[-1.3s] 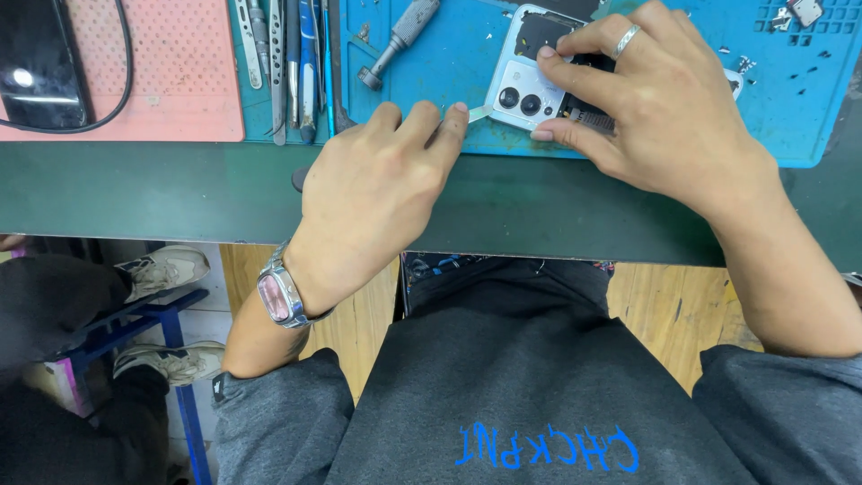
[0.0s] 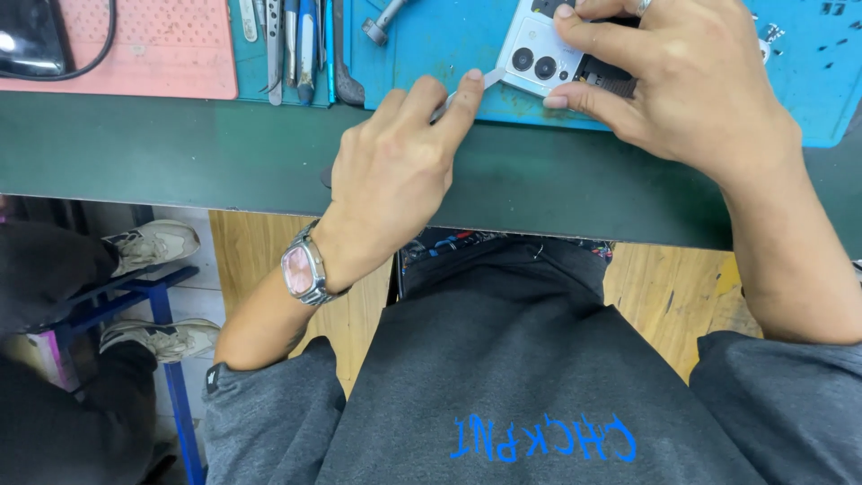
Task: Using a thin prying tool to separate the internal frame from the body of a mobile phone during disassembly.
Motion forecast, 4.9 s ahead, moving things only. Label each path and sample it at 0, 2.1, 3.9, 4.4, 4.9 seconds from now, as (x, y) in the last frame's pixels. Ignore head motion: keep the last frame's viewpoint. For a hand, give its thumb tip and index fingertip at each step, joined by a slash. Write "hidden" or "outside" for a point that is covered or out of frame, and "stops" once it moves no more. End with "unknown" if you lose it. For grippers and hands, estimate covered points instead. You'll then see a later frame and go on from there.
thin metal prying tool: (488, 79) (508, 86) (491, 106) (503, 95) (463, 106)
left hand: (427, 123)/(472, 76) (453, 118)/(495, 80) (486, 121)/(511, 79) (458, 130)/(486, 83) (427, 175)/(451, 108)
right hand: (547, 94)/(566, 32) (562, 95)/(568, 32) stops

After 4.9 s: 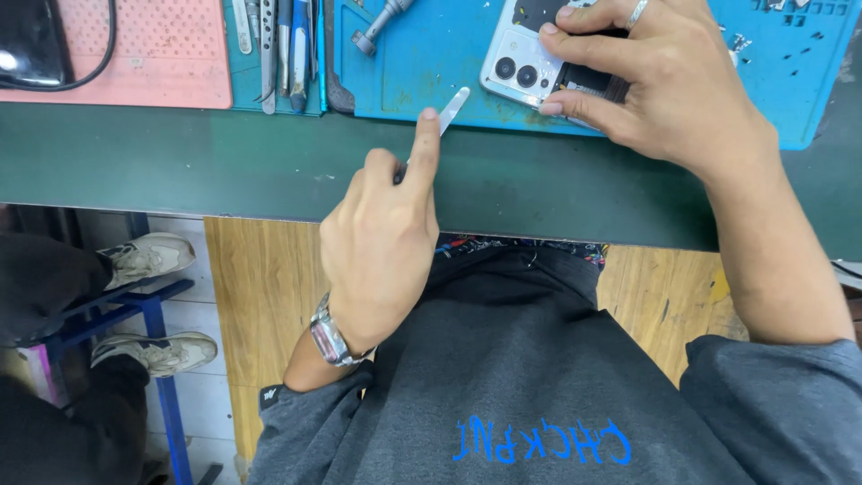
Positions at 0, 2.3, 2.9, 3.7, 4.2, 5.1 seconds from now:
thin metal prying tool: (448, 113) (500, 7) (508, 19) (507, 26) stops
left hand: (416, 180)/(437, 115) outside (519, 5)/outside (519, 16)/outside (523, 18)/(462, 4) (525, 22)/(469, 1)
right hand: (547, 101)/(550, 36) (508, 94)/(546, 28) (506, 90)/(541, 40) (504, 93)/(537, 41) stops

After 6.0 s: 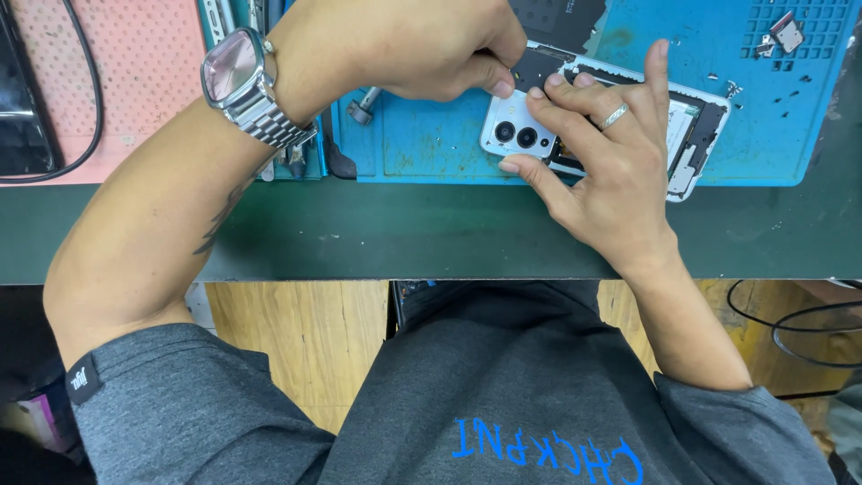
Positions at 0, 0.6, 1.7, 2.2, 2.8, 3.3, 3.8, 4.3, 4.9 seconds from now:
light blue opened smartphone: (605, 120) (607, 111) (595, 129) stops
thin metal prying tool: (496, 84) (492, 82) (473, 167) (479, 172) (484, 174) (476, 175) (474, 188) (475, 189) (482, 196)
left hand: (511, 88)/(460, 75) (460, 59)/(448, 67) (423, 144)/(459, 153) (435, 150)/(462, 159) (451, 157)/(467, 160) (428, 158)/(459, 162) (431, 186)/(457, 183) (431, 193)/(464, 184) (443, 219)/(472, 194)
right hand: (499, 162)/(529, 99) (525, 168)/(551, 98) (560, 212)/(537, 110) (556, 213)/(530, 119) (549, 216)/(529, 118) (557, 213)/(528, 118) (547, 215)/(528, 115) stops

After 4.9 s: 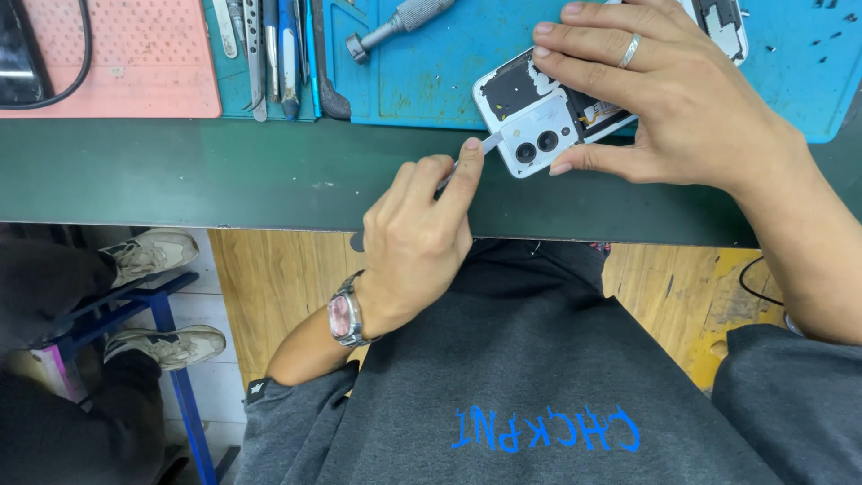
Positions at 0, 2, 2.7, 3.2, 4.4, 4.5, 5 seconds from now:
light blue opened smartphone: (609, 78) (614, 72) (616, 63) (611, 159) (558, 62) (556, 64) (564, 63)
thin metal prying tool: (486, 145) hidden (533, 74) (522, 83) (576, 89) (576, 86) (585, 84)
light blue camera cover plate: (535, 137) (535, 137) (535, 137) (590, 257) (636, 57) (634, 57) (641, 59)
right hand: (553, 171)/(536, 59) (557, 173)/(588, 105) (572, 197)/(564, 182) (596, 253)/(582, 252) (651, 34)/(658, 8) (650, 42)/(656, 10) (613, 93)/(638, 26)

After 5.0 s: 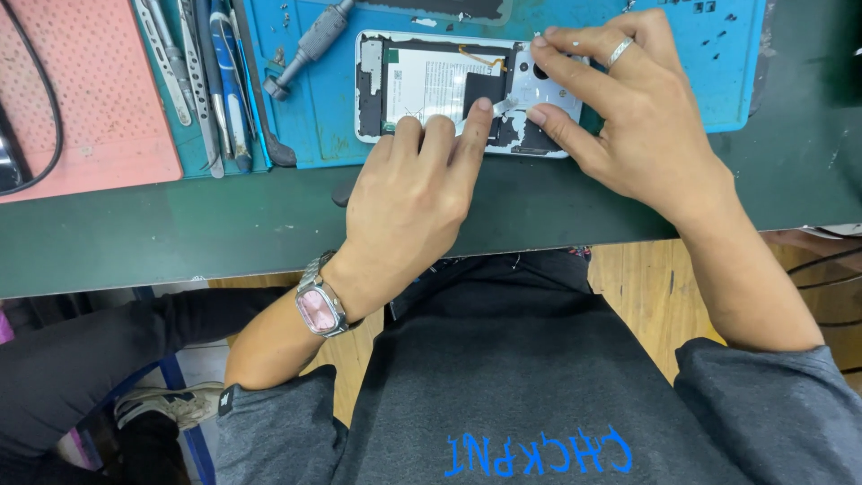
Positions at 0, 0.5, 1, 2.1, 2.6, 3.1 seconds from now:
thin metal prying tool: (497, 109) (495, 108) (491, 111) (490, 112) (481, 116) (465, 137)
light blue camera cover plate: (544, 81) (544, 80) (536, 84) (525, 85) (552, 52) outside
left hand: (443, 145)/(484, 99) (435, 141)/(476, 98) (428, 143)/(474, 100) (429, 145)/(471, 102) (400, 148)/(463, 108) (388, 156)/(448, 128)
right hand: (530, 112)/(536, 53) (539, 106)/(539, 43) (533, 107)/(538, 46) (529, 102)/(532, 49) (568, 58)/(552, 40) outside

